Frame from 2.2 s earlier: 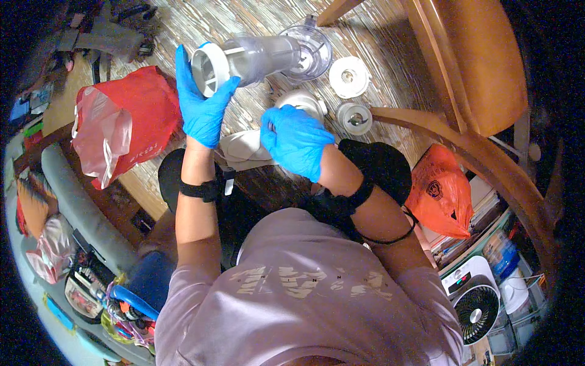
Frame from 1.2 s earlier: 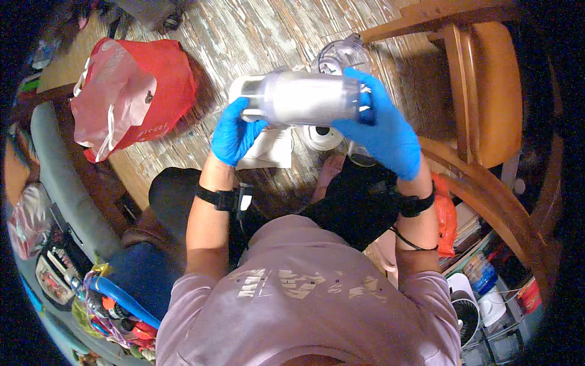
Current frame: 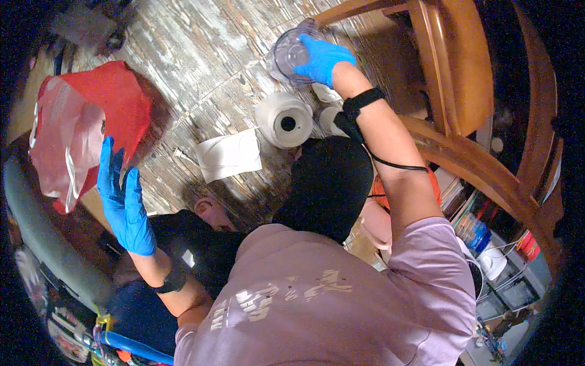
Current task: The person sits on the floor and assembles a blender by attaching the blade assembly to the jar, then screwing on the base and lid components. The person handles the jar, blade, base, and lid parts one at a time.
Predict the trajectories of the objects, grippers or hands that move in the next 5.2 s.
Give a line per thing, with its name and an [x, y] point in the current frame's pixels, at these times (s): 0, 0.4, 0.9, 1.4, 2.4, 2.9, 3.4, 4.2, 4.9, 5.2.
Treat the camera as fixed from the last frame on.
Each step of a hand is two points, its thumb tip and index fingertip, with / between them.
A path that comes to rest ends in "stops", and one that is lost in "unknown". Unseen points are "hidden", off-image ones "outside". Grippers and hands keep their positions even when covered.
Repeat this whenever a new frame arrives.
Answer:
tall clear cup with white mesh filter: [297, 55] [298, 53] [295, 55] [295, 59] [293, 60] [292, 63] [295, 63] [341, 74] [410, 111] [352, 92]
left hand: [133, 171]/[109, 143] [136, 159]/[115, 131] [144, 148]/[125, 122] [252, 126]/[226, 91] [307, 79]/[280, 65] [308, 83]/[280, 71] [308, 81]/[279, 67] [285, 79]/[273, 70] [376, 179]/[359, 74] [350, 134]/[317, 53]
right hand: [296, 68]/[303, 37] [293, 67]/[303, 49] [285, 65]/[300, 58] [300, 58]/[293, 47] [308, 77]/[316, 43] [314, 81]/[311, 43] [308, 78]/[317, 43] [393, 99]/[398, 59] [401, 89]/[383, 84] [397, 101]/[378, 92]

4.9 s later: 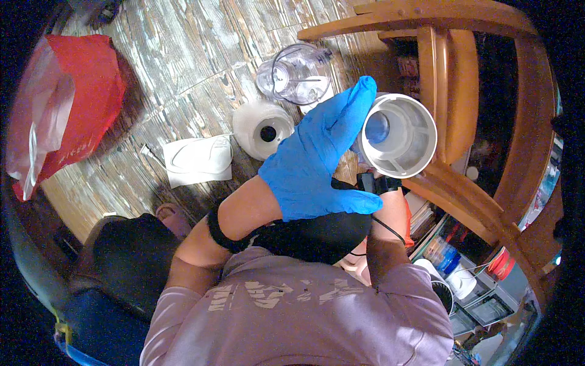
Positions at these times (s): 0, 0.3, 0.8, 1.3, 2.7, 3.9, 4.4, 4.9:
tall clear cup with white mesh filter: [397, 135] [347, 108] [344, 131] [261, 83] [198, 86] [191, 85] stops
large clear blender jar: [294, 74] [294, 74] [294, 74] [294, 74] [294, 74] [287, 117] [330, 111] [336, 97]
small clear lid cap: hidden [368, 151] [385, 193] [384, 189] [280, 162] hidden [279, 155] [279, 155]
left hand: [369, 202]/[372, 90] [349, 152]/[324, 61] [305, 121]/[304, 80] [221, 77]/[207, 40] [220, 106]/[206, 81] [273, 110]/[275, 82] [257, 115]/[225, 95] [240, 130]/[225, 107]
right hand: [389, 112]/[371, 105] [385, 124]/[366, 113] [384, 155]/[367, 133] [403, 159]/[385, 134] [272, 162]/[275, 148] [342, 133]/[368, 110] [360, 145]/[370, 139] [356, 134]/[362, 130]

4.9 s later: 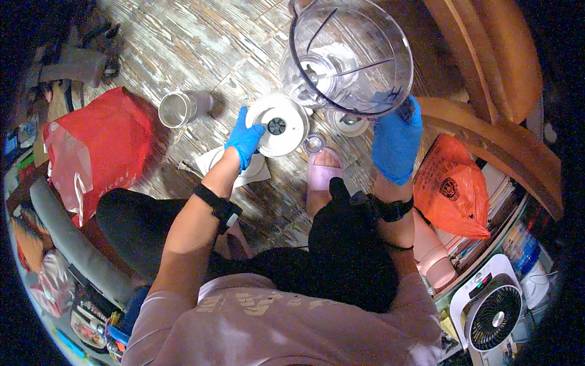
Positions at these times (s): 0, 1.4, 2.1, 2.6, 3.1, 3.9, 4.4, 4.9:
large clear blender jar: [344, 60] [230, 89] [200, 106] [211, 96] [234, 82] [234, 84] [241, 88] [245, 98]
white blender motor base: [277, 124] [250, 100] [264, 82] [270, 82] [265, 79] [249, 94] stops
left hand: [262, 127]/[245, 108] [223, 88]/[233, 77] [209, 97]/[230, 90] [214, 96]/[234, 89] [214, 83]/[224, 76] [207, 68]/[236, 59] [226, 67]/[241, 60] [227, 73]/[240, 65]
right hand: [374, 102]/[384, 94] [291, 118]/[310, 101] [234, 188]/[244, 161] [236, 177]/[248, 155] [283, 134]/[284, 117] [271, 162]/[281, 147] [277, 162]/[274, 139] [272, 166]/[272, 154]

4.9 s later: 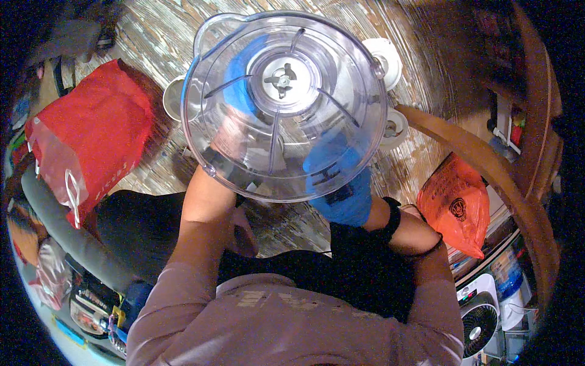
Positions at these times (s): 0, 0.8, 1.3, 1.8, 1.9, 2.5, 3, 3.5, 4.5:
large clear blender jar: [284, 101] [345, 108] [367, 107] [350, 106] [341, 112] [308, 109] [327, 127] [319, 117] [316, 117]
white blender motor base: [282, 90] [300, 78] [296, 75] [295, 77] [300, 80] [303, 90] stops
left hand: [251, 54]/[268, 45] [318, 109]/[287, 48] [321, 115]/[281, 52] [316, 114]/[280, 52] [311, 111]/[274, 53] [298, 103]/[278, 64] [277, 85]/[299, 70] [303, 136]/[267, 82] [309, 168]/[297, 141]
right hand: [304, 181]/[306, 168] [389, 167]/[389, 147] [394, 169]/[403, 151] [387, 180]/[392, 144] [402, 186]/[404, 142] [407, 151]/[409, 141] [367, 140]/[408, 109] [363, 127]/[404, 102] [357, 129]/[401, 103]

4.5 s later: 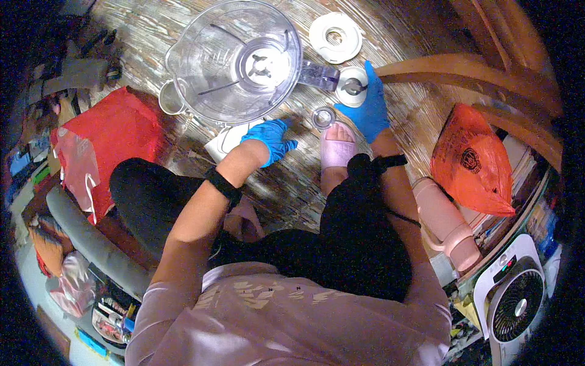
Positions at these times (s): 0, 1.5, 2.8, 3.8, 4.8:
white round blade base: [354, 86] [377, 101] [374, 108] stops
white round blade base: hidden [335, 111] [334, 127] [334, 137] [331, 126]
small clear grinder cup: hidden [310, 121] [313, 131] [309, 142] [299, 125]
left hand: [296, 144]/[285, 125] [310, 127]/[319, 105] [320, 159]/[315, 103] [317, 175]/[332, 136] [290, 102]/[318, 106]
right hand: [337, 101]/[370, 63] [361, 116]/[370, 94] [326, 133]/[333, 97] [333, 168]/[326, 99] [327, 149]/[315, 112]

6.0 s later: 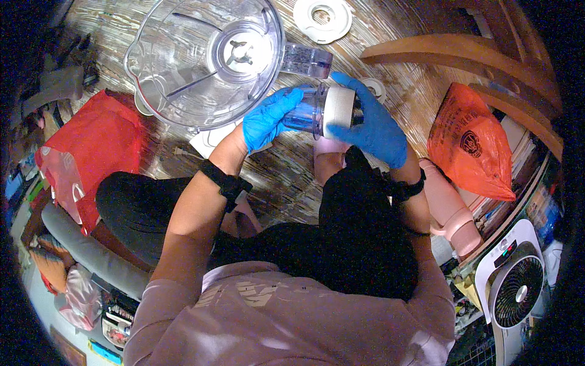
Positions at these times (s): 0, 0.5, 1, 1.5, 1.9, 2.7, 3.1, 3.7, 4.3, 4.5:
white round blade base: [339, 113] [365, 112] [366, 112] [364, 112] [367, 111] [351, 98] [350, 99] [355, 99] [376, 95] [374, 95]
small clear grinder cup: [304, 110] [292, 112] [285, 110] [283, 112] [292, 112] [285, 104] [282, 104] [267, 111] [270, 111] [272, 112]
left hand: [295, 89]/[316, 93] [273, 82]/[309, 90] [297, 116]/[313, 99] [297, 132]/[313, 108] [281, 108]/[305, 91] [265, 81]/[299, 90] [260, 84]/[294, 91] [249, 89]/[278, 94] stops
right hand: [329, 129]/[333, 78] [367, 134]/[365, 73] [391, 117]/[359, 78] [386, 111]/[358, 82] [377, 105]/[361, 87] [336, 121]/[361, 68] [336, 119]/[356, 67] [340, 117]/[369, 64] [380, 95]/[382, 76] [386, 92]/[376, 79]

